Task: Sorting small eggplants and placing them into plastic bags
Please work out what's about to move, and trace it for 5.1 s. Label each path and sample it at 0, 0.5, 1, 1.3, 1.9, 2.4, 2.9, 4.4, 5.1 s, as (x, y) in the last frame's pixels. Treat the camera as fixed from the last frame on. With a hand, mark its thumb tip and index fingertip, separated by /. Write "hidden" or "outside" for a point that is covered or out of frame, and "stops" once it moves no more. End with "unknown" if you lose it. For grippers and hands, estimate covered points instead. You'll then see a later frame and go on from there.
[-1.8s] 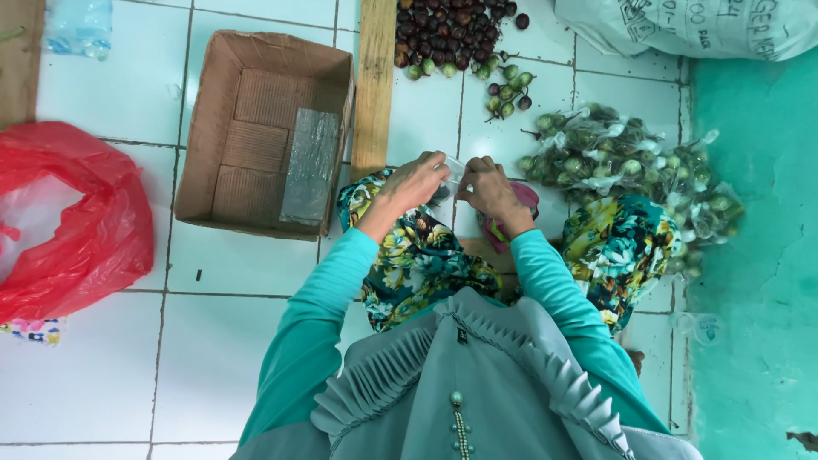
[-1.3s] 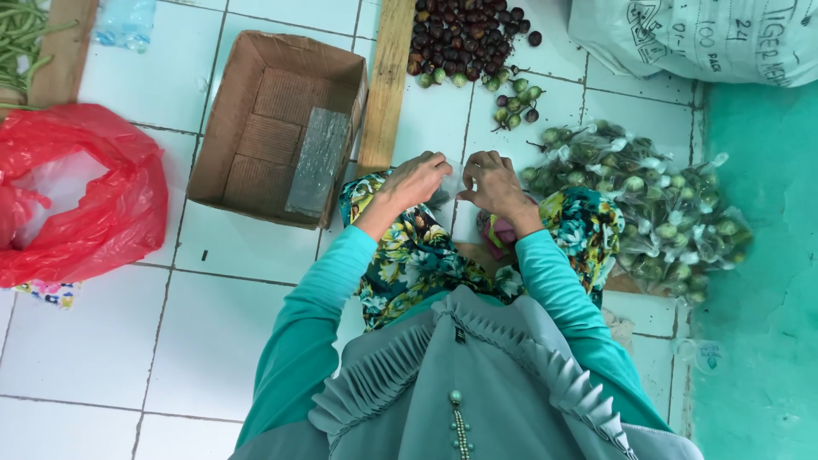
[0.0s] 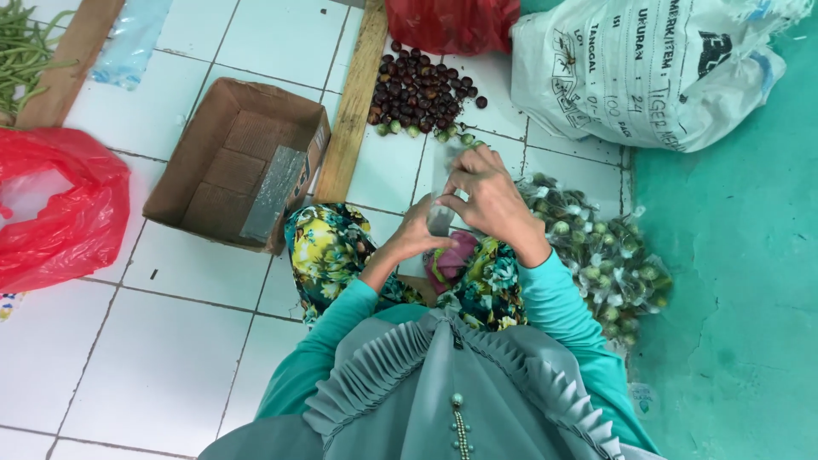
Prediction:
clear plastic bag of eggplants: (441, 220) (456, 261) (441, 257) (435, 244) (436, 247) (434, 253) (441, 258) stops
left hand: (467, 245)/(448, 197) (468, 301)/(491, 276) (456, 286)/(460, 294) (448, 272)/(450, 280) (438, 274)/(440, 277) (431, 276)/(433, 284) (433, 260)/(437, 276) (430, 266)/(425, 286) (431, 262)/(433, 280)
right hand: (443, 204)/(454, 196) (422, 207)/(424, 184) (492, 183)/(494, 143) (431, 248)/(430, 234) (430, 243)/(432, 242) (421, 255)/(426, 252) (466, 224)/(468, 225) (466, 235)/(463, 240) (465, 242)/(464, 236)

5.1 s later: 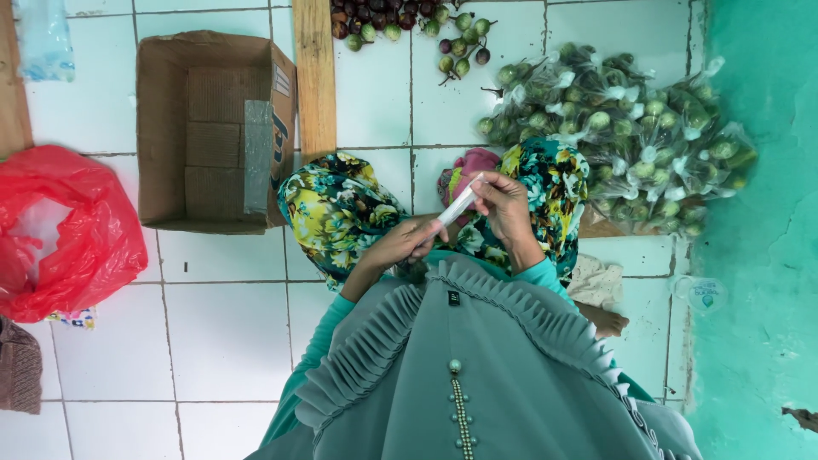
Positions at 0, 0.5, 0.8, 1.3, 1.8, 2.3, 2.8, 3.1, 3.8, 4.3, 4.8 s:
clear plastic bag of eggplants: (447, 215) (445, 236) (452, 243) (450, 219) (451, 251) (444, 247) (436, 244) (436, 227) (431, 213) (434, 210) (434, 220)
left hand: (437, 220)/(445, 238) (447, 224)/(447, 241) (452, 241)/(441, 259) (438, 228)/(436, 244) (440, 253)/(435, 266) (443, 242)/(430, 254) (429, 240)/(432, 232) (443, 231)/(446, 196) (430, 218)/(426, 212) (432, 211)/(430, 211) (428, 208)/(429, 211)
right hand: (474, 184)/(473, 175) (448, 233)/(441, 225) (466, 239)/(464, 230) (487, 209)/(479, 192) (473, 247)/(474, 253) (436, 251)/(429, 230) (449, 235)/(455, 242) (438, 215)/(434, 210) (433, 218)/(429, 211) (435, 212)/(439, 200) (442, 216)/(439, 186)

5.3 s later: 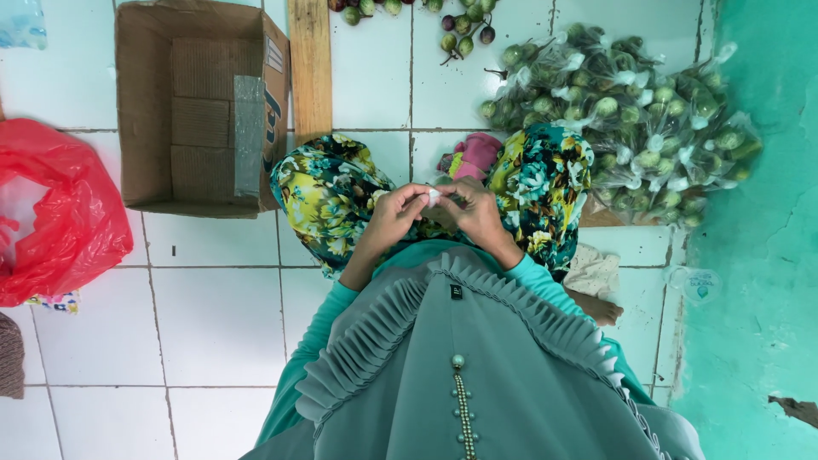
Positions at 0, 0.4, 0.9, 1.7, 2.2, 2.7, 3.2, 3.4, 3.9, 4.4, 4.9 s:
clear plastic bag of eggplants: (433, 201) (441, 193) (443, 194) (690, 148) (633, 163) hidden hidden hidden hidden hidden hidden
pink patterned cloth: (472, 157) (472, 157) (472, 157) (472, 157) (472, 157) (472, 157) (470, 161) (463, 174) (450, 175) (453, 165) (454, 168)
clear plastic bag: (248, 135) (248, 135) (248, 135) (248, 135) (248, 135) (248, 135) (248, 135) (248, 135) (248, 135) (238, 114) (201, 97)
left hand: (425, 198)/(433, 191) (433, 198)/(440, 185) (434, 192)/(437, 189) (673, 134)/(727, 126) (601, 167)/(637, 157) (507, 134)/(528, 111) (436, 185)/(438, 161) (438, 190)/(438, 167) (400, 155)/(399, 147) (230, 134)/(218, 131) (212, 120)/(206, 120)
right hand: (438, 196)/(437, 185) (447, 185)/(448, 179) (445, 190)/(438, 177) (712, 136)/(721, 125) (652, 163)/(657, 141) (606, 143)/(609, 119) (448, 164)/(445, 155) (450, 167)/(447, 164) (451, 169)/(444, 161) (453, 157)/(447, 151) (453, 160)/(448, 156)

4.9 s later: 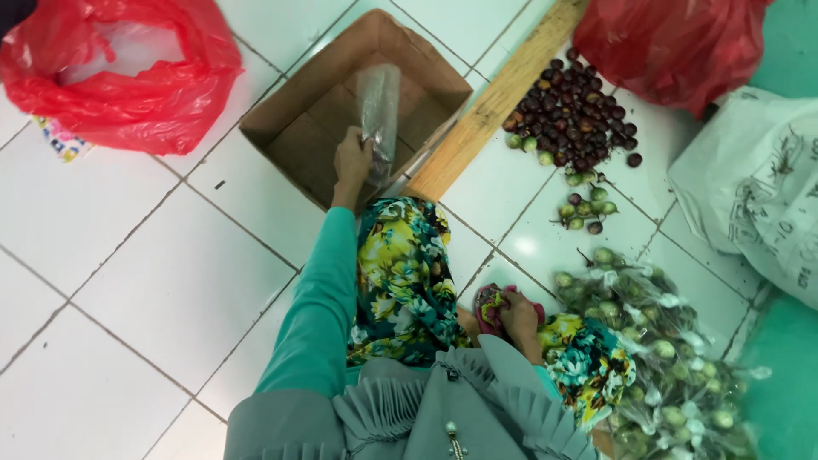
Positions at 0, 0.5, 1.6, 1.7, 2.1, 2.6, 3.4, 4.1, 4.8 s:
pink patterned cloth: (501, 309) (493, 327) (493, 327) (493, 327) (493, 327) (493, 327) (522, 317) (581, 301) (556, 305)
clear plastic bag: (378, 121) (505, 225) hidden hidden hidden hidden hidden hidden (501, 262)
small green eggplant: (546, 157) (546, 157) (546, 157) (546, 157) (535, 174) (496, 254) (490, 272) (511, 287) (517, 299)
left hand: (369, 140)/(364, 135) (474, 243)/(476, 228) (532, 183)/(542, 170) (532, 179)/(540, 168) (529, 182)/(536, 173) (497, 255)/(483, 248) (484, 270)/(483, 262) (501, 280)/(509, 269) (516, 285)/(511, 289)
right hand: (504, 303)/(500, 296) (512, 298)/(512, 287) (556, 278)/(551, 270) (555, 277)/(550, 269) (553, 278)/(547, 270) (538, 287)/(536, 279) (535, 325)/(537, 307) (591, 307)/(583, 301) (558, 304)/(555, 300)

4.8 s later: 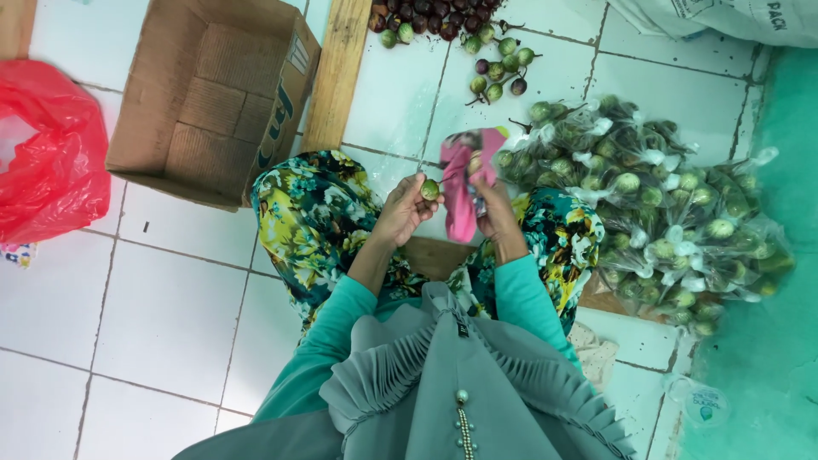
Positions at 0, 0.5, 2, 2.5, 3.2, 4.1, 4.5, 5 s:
pink patterned cloth: (467, 176) (479, 165) (472, 190) (475, 191) (474, 202) (474, 204) (470, 191) (469, 186)
clear plastic bag: (400, 160) (400, 160) (430, 126) (452, 155) (445, 166) (445, 183) (406, 162) (377, 147)
small green eggplant: (429, 189) (425, 188) (469, 167) (497, 143) (477, 159) (459, 173) (407, 155) (390, 171)
left hand: (423, 175)/(427, 183) (419, 174)/(426, 190) (409, 133)/(408, 130) (426, 162)/(427, 160) (425, 170)/(426, 167) (452, 169)/(448, 165) (402, 148)/(398, 146) (357, 139)/(354, 144)
right hand: (467, 174)/(468, 171) (477, 161)/(483, 161) (484, 152)/(473, 151) (519, 141)/(512, 144) (492, 148)/(491, 160) (470, 167)/(483, 143) (482, 160)/(480, 152) (462, 202)/(465, 176)

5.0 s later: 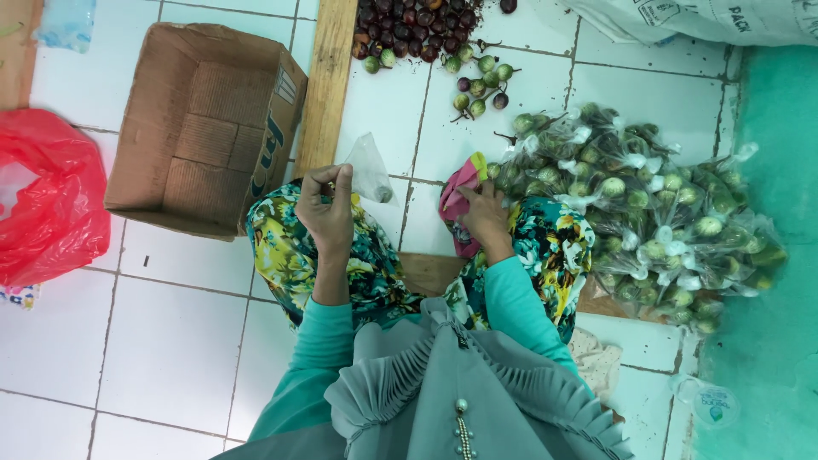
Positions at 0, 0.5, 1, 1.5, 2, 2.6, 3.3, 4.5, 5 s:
pink patterned cloth: (463, 201) (462, 198) (464, 194) (466, 200) (469, 200) (448, 217) (469, 211) (447, 231) (462, 224)
clear plastic bag: (368, 170) (428, 162) stops
small green eggplant: (387, 57) (387, 57) (387, 57) (403, 102) (422, 155) (407, 199) (408, 210) (406, 206) (441, 194)
left hand: (346, 167)/(343, 171) (388, 124)/(388, 112) (384, 73)/(384, 52) (386, 63)/(387, 57) (425, 153)/(423, 140) (402, 196)/(403, 191) (401, 204)/(405, 198) (404, 193)/(408, 209) (443, 178)/(439, 202)
right hand: (457, 216)/(458, 191) (451, 216)/(451, 185) (447, 203)/(448, 183) (448, 208)/(450, 186) (447, 213)/(452, 190) (447, 215)/(454, 201) (470, 209)/(471, 205) (445, 207)/(450, 204) (453, 186)/(450, 182)

